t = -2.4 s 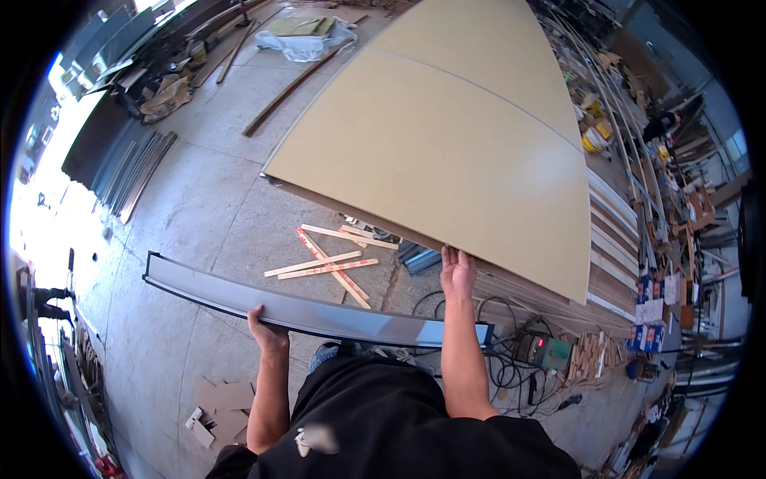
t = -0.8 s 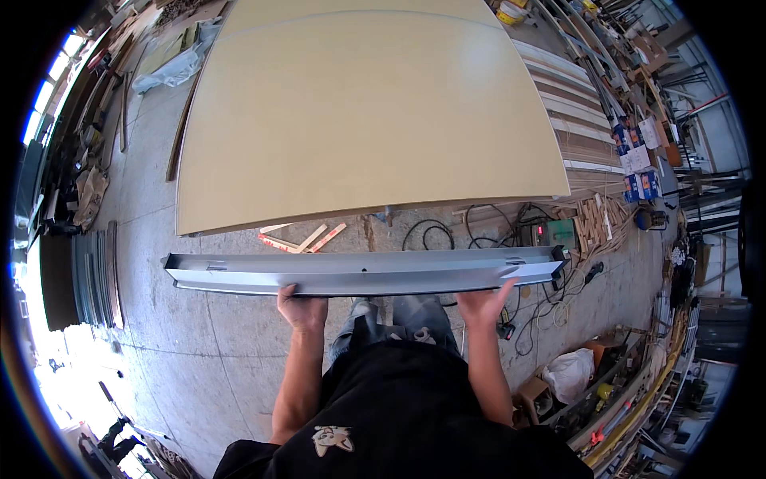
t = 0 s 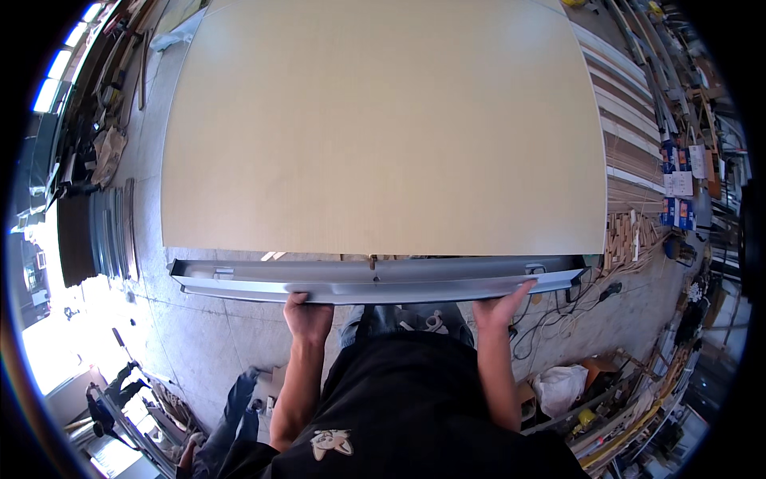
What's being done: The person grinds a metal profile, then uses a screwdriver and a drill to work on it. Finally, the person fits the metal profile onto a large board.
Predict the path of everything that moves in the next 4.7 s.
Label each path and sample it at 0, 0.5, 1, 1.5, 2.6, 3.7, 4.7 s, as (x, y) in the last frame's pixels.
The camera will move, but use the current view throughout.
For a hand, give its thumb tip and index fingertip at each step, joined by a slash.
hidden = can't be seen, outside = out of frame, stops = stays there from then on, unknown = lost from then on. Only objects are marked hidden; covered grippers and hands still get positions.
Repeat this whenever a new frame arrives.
long silver metal profile with black edges: (376, 281) (373, 290) (374, 286) (387, 270) (424, 234) (402, 220) (412, 225)
left hand: (303, 295)/(304, 274) (291, 294)/(297, 269) (294, 287)/(303, 269) (294, 276)/(305, 265) (300, 238)/(326, 246) (279, 254)/(294, 249) (282, 256)/(295, 247)
right hand: (536, 282)/(509, 258) (536, 280)/(509, 268) (530, 280)/(503, 278) (514, 268)/(497, 267) (508, 243)/(503, 236) (415, 255)/(450, 243) (421, 263)/(454, 254)

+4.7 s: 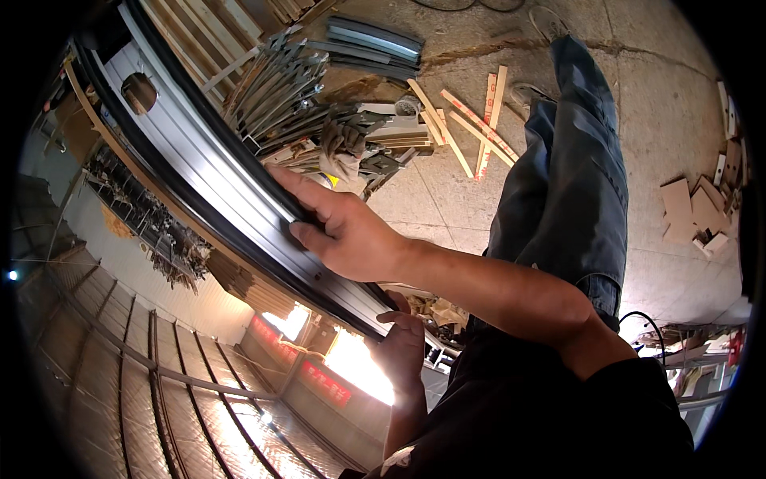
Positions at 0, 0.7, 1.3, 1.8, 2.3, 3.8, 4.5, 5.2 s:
long silver metal profile with black edges: (278, 239) (299, 221) (290, 174) (284, 184) (295, 236) (298, 186) (384, 230) (364, 210)
left hand: (364, 327)/(380, 295) (372, 325)/(396, 294) (386, 315)/(405, 284) (387, 318)/(402, 288) (380, 315)/(390, 295) (391, 309)/(390, 264) (433, 313)/(451, 294) (419, 315)/(445, 294)
right hand: (295, 231)/(272, 167) (315, 236)/(294, 176) (266, 204)/(276, 140) (145, 127)/(158, 43) (146, 163)/(151, 82) (170, 42)/(170, 19) (139, 59)/(177, 24) (150, 37)/(184, 6)

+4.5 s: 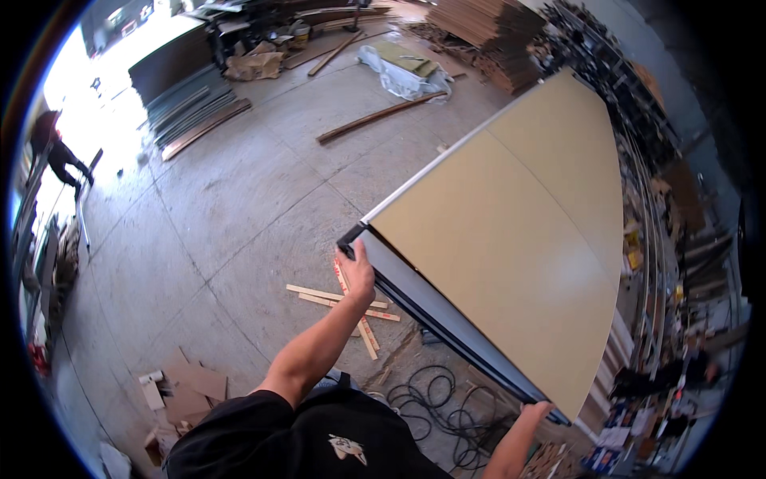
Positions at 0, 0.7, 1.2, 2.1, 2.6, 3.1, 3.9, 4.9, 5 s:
long silver metal profile with black edges: (437, 314) (452, 314) (453, 316) (442, 311) (457, 328) (488, 343) (514, 314) (509, 343) (507, 345)
left hand: (357, 241)/(340, 244) (372, 239)/(348, 245) (368, 241)/(345, 247) (368, 241)/(341, 244) (355, 234)/(332, 233) (455, 336)/(502, 316) (476, 328)/(531, 304) (484, 354)/(508, 350) (484, 350)/(507, 348)
right hand: (557, 396)/(544, 394) (557, 393)/(545, 394) (560, 396)/(548, 397) (560, 395)/(549, 392) (495, 407)/(489, 405) (447, 353)/(444, 350) (475, 358)/(473, 361) (490, 342)/(496, 343) (490, 343)/(495, 344)

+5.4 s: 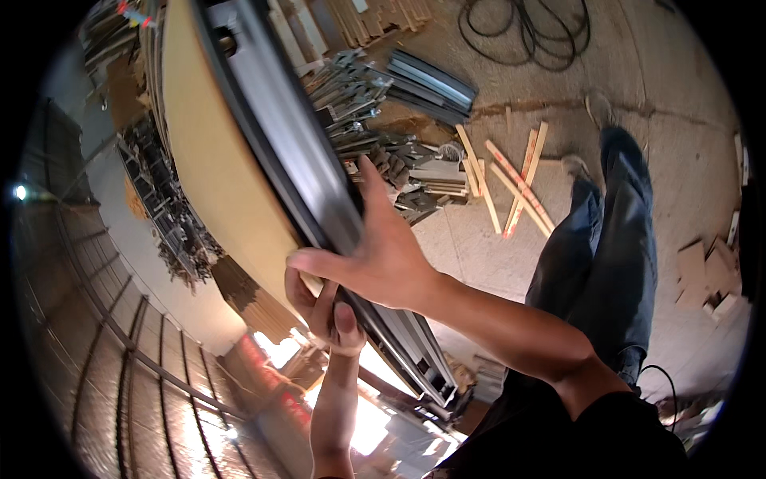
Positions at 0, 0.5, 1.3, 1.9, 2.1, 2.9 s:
long silver metal profile with black edges: (341, 239) (471, 281) (476, 432) (494, 289) (452, 250) (376, 203)
left hand: (341, 309)/(327, 273) (340, 256)/(325, 244) (457, 404)/(460, 334) (475, 361)/(455, 302) (500, 346)/(441, 320) (436, 346)/(409, 348)
right hand: (301, 263)/(374, 161) (478, 278)/(442, 195) unknown

